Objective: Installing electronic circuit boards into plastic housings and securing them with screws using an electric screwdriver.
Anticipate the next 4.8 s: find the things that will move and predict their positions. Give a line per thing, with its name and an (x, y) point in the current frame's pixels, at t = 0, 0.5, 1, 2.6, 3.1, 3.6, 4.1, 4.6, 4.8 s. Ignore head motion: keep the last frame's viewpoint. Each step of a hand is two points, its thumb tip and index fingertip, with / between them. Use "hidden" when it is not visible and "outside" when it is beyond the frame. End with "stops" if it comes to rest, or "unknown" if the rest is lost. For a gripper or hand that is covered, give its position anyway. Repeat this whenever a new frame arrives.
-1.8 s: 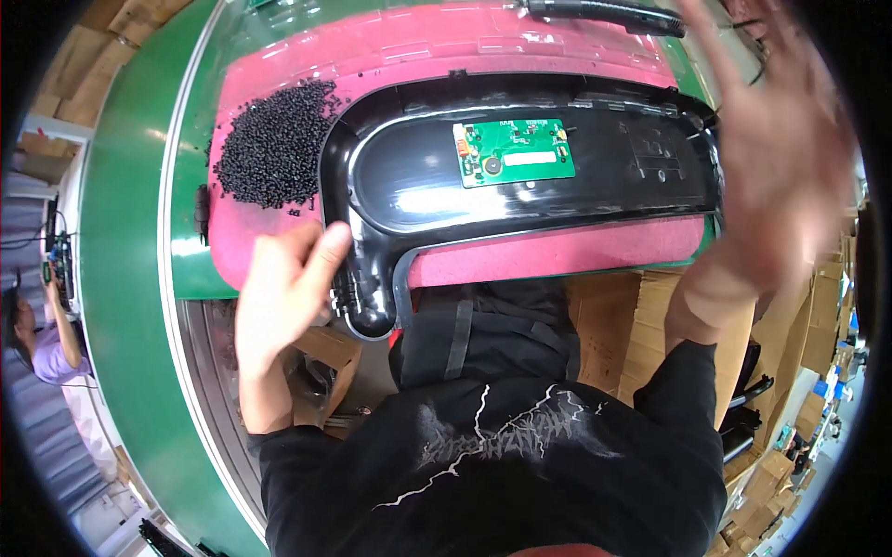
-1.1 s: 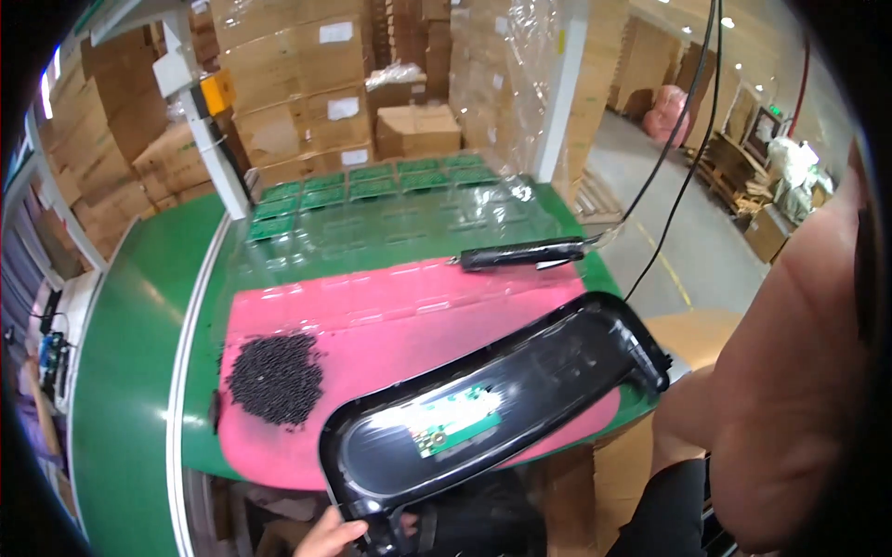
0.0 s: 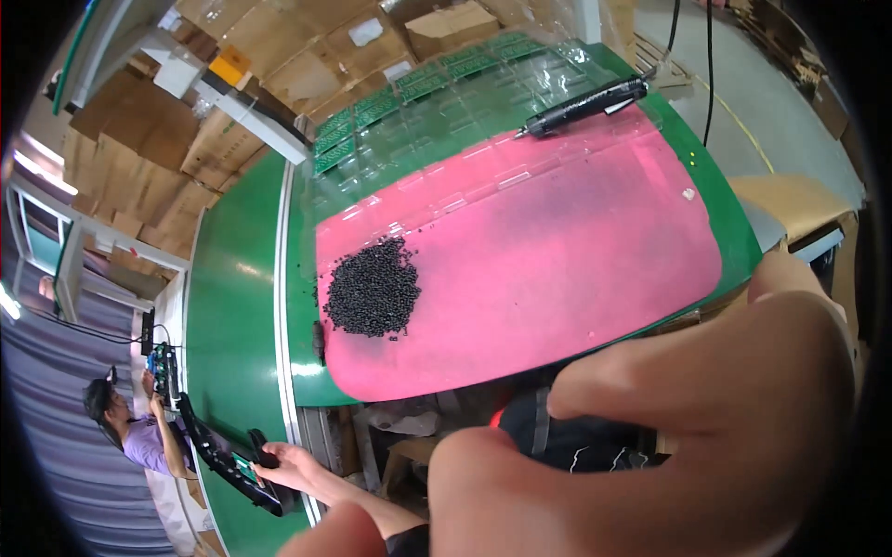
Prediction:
black plastic housing with circuit board: (230, 460) (272, 472) stops
black plastic housing: hidden hidden (805, 302) (576, 254) (582, 290) (553, 292) stops
green circuit board: hidden hidden hidden hidden (451, 77) (413, 104) (495, 230) (535, 288) (533, 287)
left hand: (256, 455)/(260, 438) (311, 363)/(318, 346) (439, 334)/(458, 329) (534, 343)/(495, 334) (491, 261)/(475, 251) (448, 226)/(423, 195) (465, 264)/(453, 203) (498, 326)/(495, 268) (500, 330)/(497, 275)
right hand: (735, 421)/(733, 402) (744, 308)/(748, 281) (777, 294)/(800, 295) (626, 376)/(593, 359) (451, 112)/(438, 93) (434, 106)/(418, 94) (530, 192)/(527, 181) (586, 315)/(574, 247) (581, 300)/(565, 248)

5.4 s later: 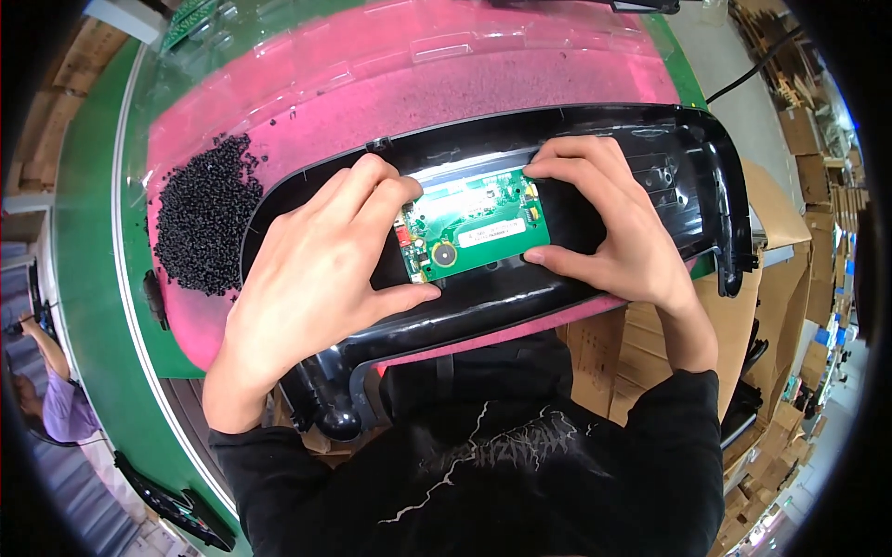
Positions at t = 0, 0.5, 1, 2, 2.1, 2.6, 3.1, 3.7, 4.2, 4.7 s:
black electric screwdriver: (599, 3) (599, 3) (599, 3) (662, 88) (692, 125) (662, 158) (641, 148) (635, 148) (668, 162) (707, 182)
left hand: (409, 290)/(411, 193) (414, 282)/(416, 190) (341, 164)/(328, 138) (371, 179)/(334, 98) (411, 222)/(378, 115) (399, 228)/(320, 170) (408, 221)/(358, 173) (401, 234)/(350, 180) (405, 231)/(366, 187) (346, 192)/(360, 171)
right hand: (542, 248)/(536, 173) (549, 250)/(540, 173) (593, 218)/(590, 86) unknown

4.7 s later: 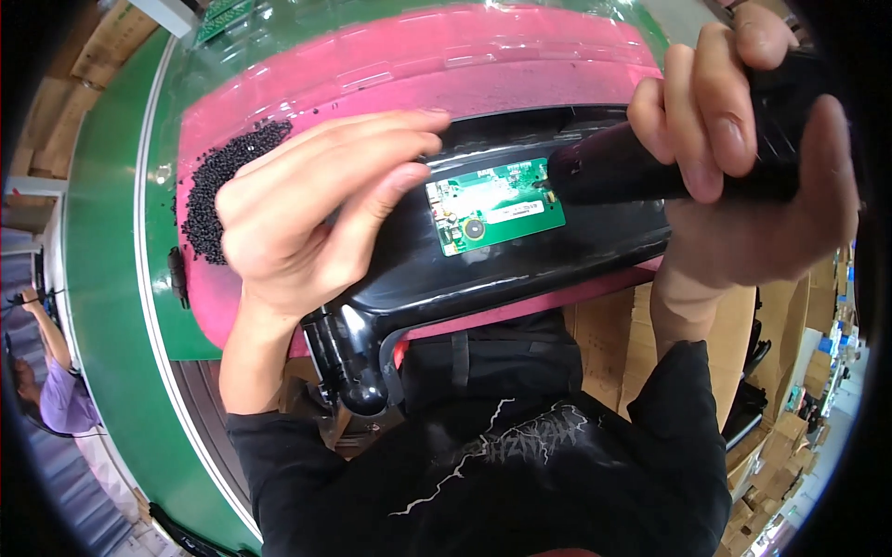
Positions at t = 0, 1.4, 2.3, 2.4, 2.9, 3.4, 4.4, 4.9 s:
black electric screwdriver: (690, 146) (657, 207) (575, 120) (555, 109) (562, 131) (635, 169) (565, 215) (637, 204)
left hand: (408, 160)/(422, 143) (458, 222)/(462, 200) (421, 120)/(387, 144) (416, 120)/(390, 133) (435, 186)/(423, 168) (454, 193)/(447, 175) (432, 166)/(433, 149) (461, 214)/(458, 195)
right hand: (826, 137)/(751, 48) (838, 230)/(805, 120) (644, 86)/(521, 39) (600, 67)/(486, 36) (656, 127)/(521, 61) (827, 235)/(764, 111) (529, 309)/(495, 154) (849, 341)/(806, 136)

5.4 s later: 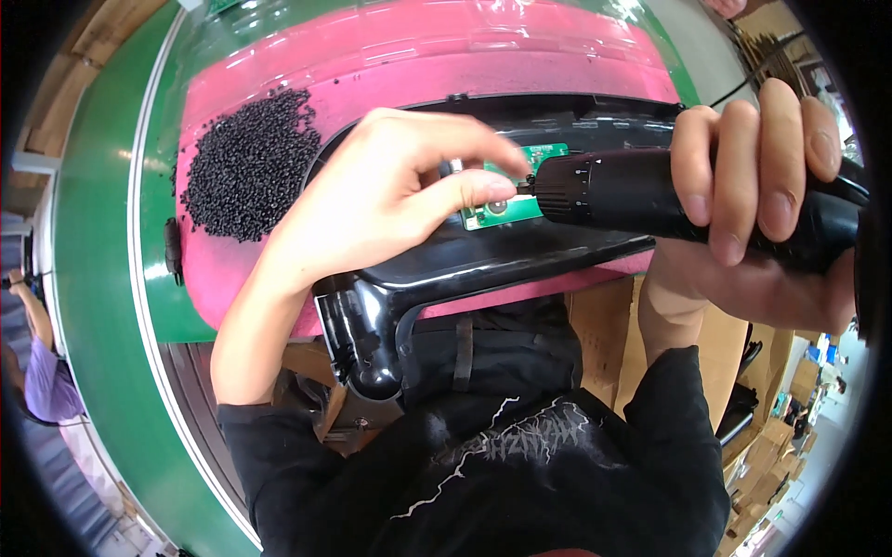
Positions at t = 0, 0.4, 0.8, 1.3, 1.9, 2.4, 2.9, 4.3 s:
black plastic housing: (519, 202) (519, 202) (519, 202) (522, 214) (537, 230) (56, 87) hidden (123, 382)
green circuit board: (513, 188) (513, 188) (513, 188) (513, 188) (522, 229) (138, 220) hidden (129, 390)
black plastic housing: hidden hidden hidden hidden hidden (724, 289) (710, 282) (582, 240)
black electric screwdriver: (690, 198) (716, 163) (704, 138) (718, 120) (645, 72) stops
left hand: (491, 190)/(511, 166) (352, 79)/(348, 49) (411, 111)/(419, 78) (431, 150)/(421, 118) (419, 177)/(394, 163) (109, 314)/(117, 311) (61, 345)/(48, 329) (501, 161)/(487, 124)
right hand: (832, 344)/(822, 169) (786, 189)/(712, 101) (776, 157)/(689, 91) (753, 107)/(679, 71) (748, 88)/(725, 67) (721, 268)/(737, 271) (656, 264)/(659, 268) (503, 404)/(495, 414)

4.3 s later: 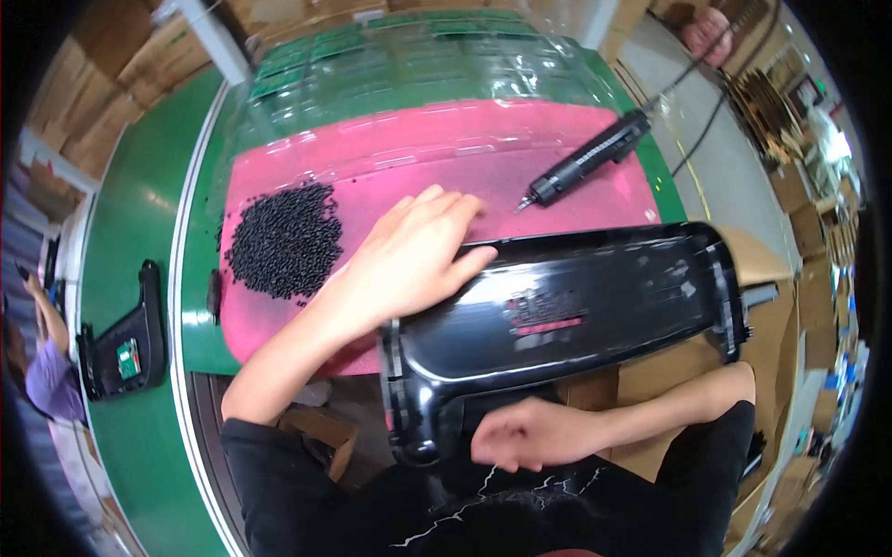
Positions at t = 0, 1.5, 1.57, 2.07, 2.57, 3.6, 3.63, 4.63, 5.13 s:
black plastic housing: (557, 309) (497, 289) stops
green circuit board: hidden (468, 159) (469, 185) (503, 243) (496, 298) (516, 283) (518, 283) (501, 285) (501, 285)
black electric screwdriver: (588, 157) (588, 157) (588, 157) (588, 157) (588, 157) (588, 157) (588, 157) (620, 160) (587, 202)
left hand: (483, 250)/(473, 222) (395, 208)/(397, 127) (402, 218)/(410, 139) (426, 282)/(458, 210) (427, 332)/(460, 271) (441, 318)/(464, 261) (444, 317)/(466, 260) (358, 195)/(358, 184) (440, 239)/(452, 224)
right hand: (491, 444)/(485, 455) (470, 133)/(458, 123) (472, 161)/(458, 150) (578, 223)/(559, 204) (548, 324)/(547, 265) (556, 316)/(550, 255) (558, 316)/(551, 255) (676, 116)/(639, 95) (689, 165)/(627, 123)

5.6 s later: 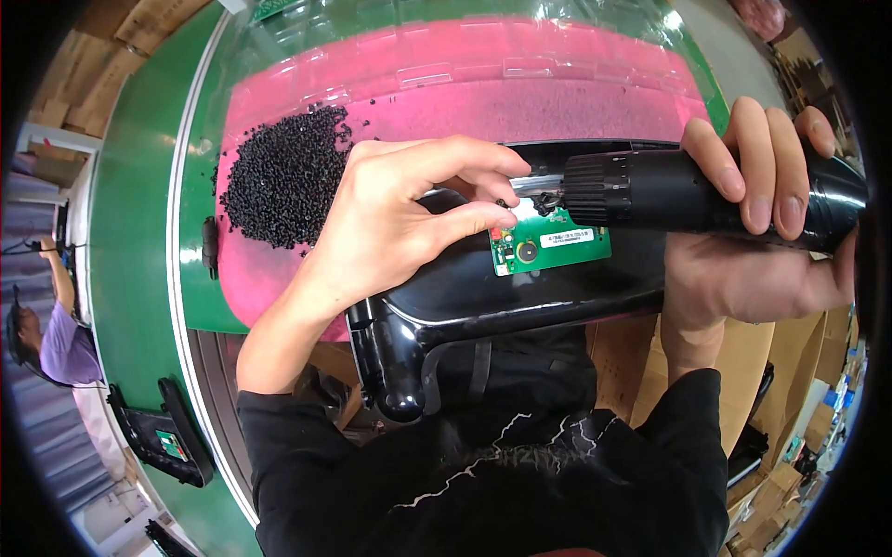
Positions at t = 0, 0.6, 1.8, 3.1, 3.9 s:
black electric screwdriver: (704, 192) (665, 172) (677, 130) (570, 155) (543, 150)
left hand: (504, 213)/(516, 170) (511, 209)/(524, 172) (473, 213)/(526, 209) (492, 213)/(501, 176) (479, 217)/(457, 192)

